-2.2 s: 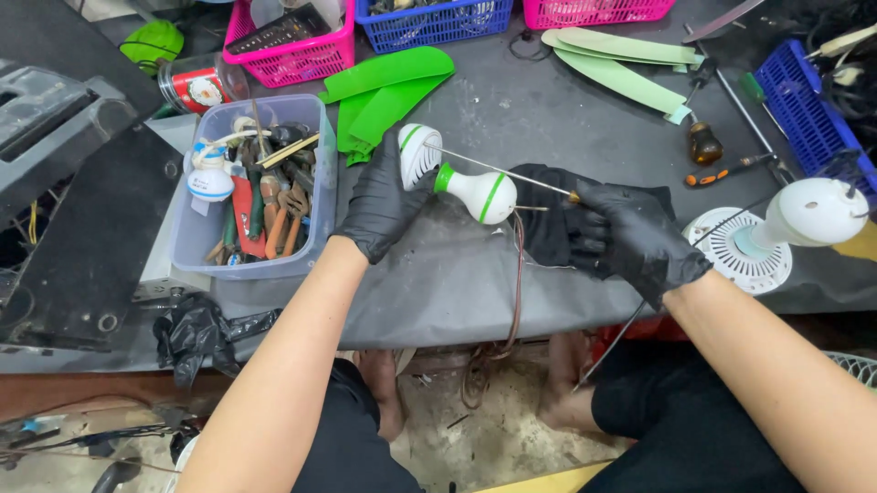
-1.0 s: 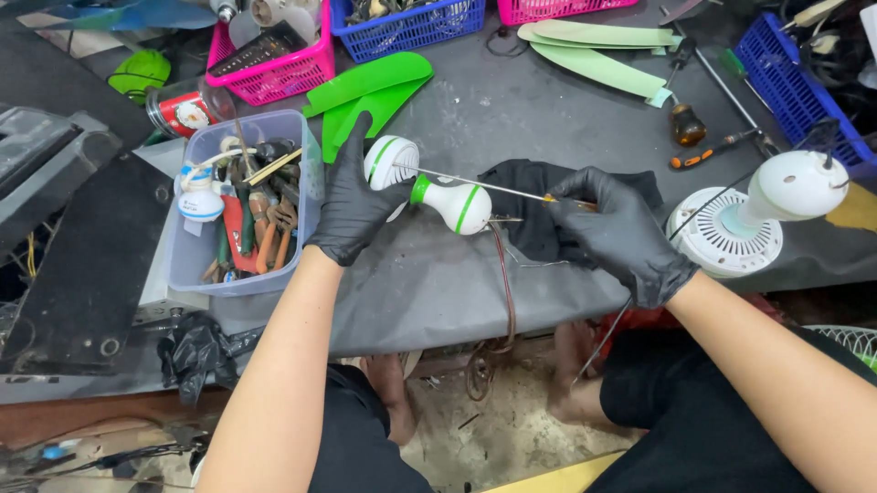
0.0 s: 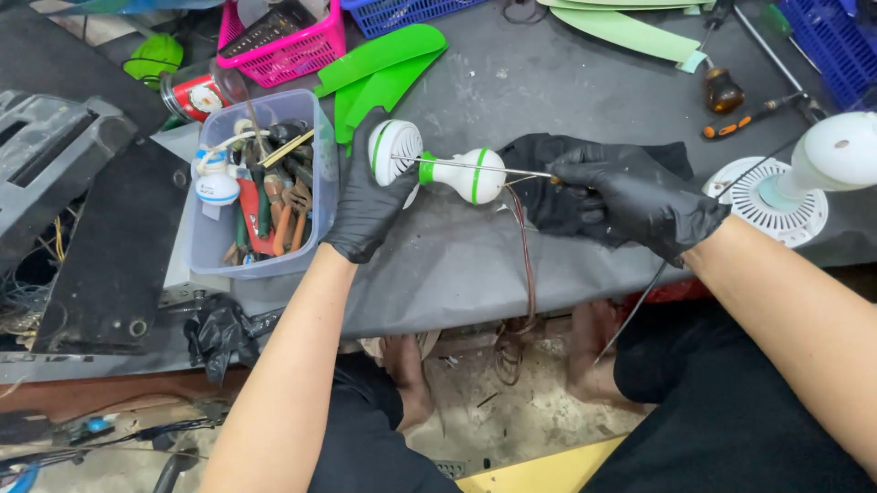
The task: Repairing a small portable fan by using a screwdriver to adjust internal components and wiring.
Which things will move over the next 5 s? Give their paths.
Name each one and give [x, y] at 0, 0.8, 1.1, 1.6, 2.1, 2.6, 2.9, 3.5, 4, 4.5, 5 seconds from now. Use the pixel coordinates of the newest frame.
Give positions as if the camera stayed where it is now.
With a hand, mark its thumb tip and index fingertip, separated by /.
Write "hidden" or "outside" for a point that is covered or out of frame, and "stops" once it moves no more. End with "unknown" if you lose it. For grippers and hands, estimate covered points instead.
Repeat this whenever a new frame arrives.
white and green mini fan body: [433, 167] [436, 170] [437, 167] [433, 165] [440, 162] [443, 157] [435, 164] [444, 161] [428, 194] [444, 194] [445, 189]
long screwdriver with amber handle: [507, 171] [510, 169] [511, 161] [506, 158] [517, 144] [526, 142] [516, 159] [526, 148] [560, 152] [533, 191] [526, 186]
left hand: [425, 165]/[381, 112] [426, 167]/[399, 115] [424, 167]/[389, 120] [421, 158]/[367, 110] [429, 155]/[392, 113] [440, 154]/[398, 102] [423, 146]/[394, 99] [435, 149]/[396, 106] [419, 160]/[395, 136] [424, 149]/[431, 126] [426, 139]/[421, 127]
right hand: [547, 174]/[555, 181] [554, 180]/[555, 173] [562, 153]/[565, 164] [555, 169]/[554, 145] [561, 150]/[560, 143] [582, 151]/[584, 140] [565, 187]/[565, 171] [580, 141]/[575, 155] [621, 147]/[622, 148] [584, 187]/[582, 182] [583, 183]/[585, 177]

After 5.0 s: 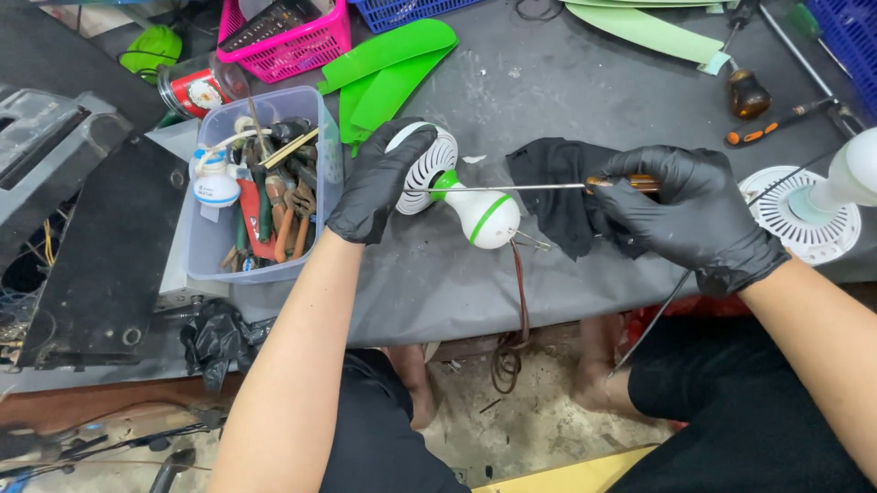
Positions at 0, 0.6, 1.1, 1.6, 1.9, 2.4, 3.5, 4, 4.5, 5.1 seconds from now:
white and green mini fan body: [449, 189] [456, 181] [450, 173] [466, 156] [461, 153] [458, 156] [451, 169] [446, 168] [450, 164] [444, 172]
long screwdriver with amber handle: [537, 188] [537, 186] [508, 230] [557, 159] [543, 172] [538, 176] [545, 153] [536, 168] [538, 148] [554, 154]
left hand: [430, 136]/[424, 123] [438, 123]/[429, 117] [419, 118]/[414, 106] [453, 154]/[416, 124] [446, 137]/[410, 92] [444, 140]/[408, 111] [437, 148]/[394, 110] [437, 146]/[400, 108] [439, 169]/[392, 105] [438, 145]/[404, 100]
right hand: [598, 185]/[601, 178] [600, 189]/[605, 174] [558, 262]/[536, 230] [605, 188]/[607, 167] [597, 213]/[585, 178] [577, 204]/[578, 187] [601, 154]/[599, 161] [595, 192]/[586, 175] [598, 147]/[595, 153] [616, 154]/[612, 146]

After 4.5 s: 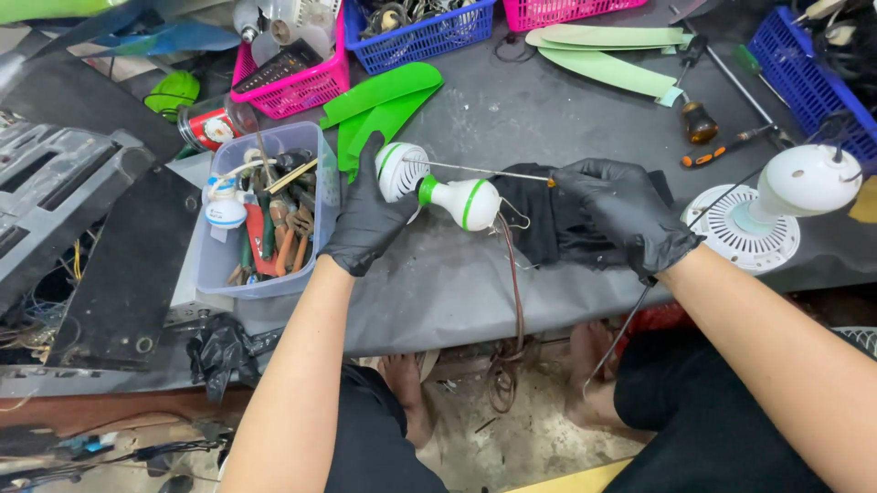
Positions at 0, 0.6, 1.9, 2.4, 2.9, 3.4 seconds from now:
white and green mini fan body: [433, 189] [428, 196] [437, 190] [425, 199] [412, 172] [388, 160]
long screwdriver with amber handle: [510, 174] [522, 179] [505, 177] [547, 126] [562, 141] [562, 141]
black cloth: [575, 216] [575, 216] [575, 216] [575, 216] [575, 216] [536, 238]
left hand: [422, 193]/[381, 138] [422, 173]/[392, 134] [421, 175]/[385, 152] [429, 174]/[394, 147] [403, 144]/[376, 142] [370, 133]/[345, 151]
right hand: [560, 172]/[559, 177] [573, 177]/[569, 171] [560, 180]/[555, 174] [602, 141]/[598, 141] [528, 225]/[515, 225] [480, 256]/[478, 197]

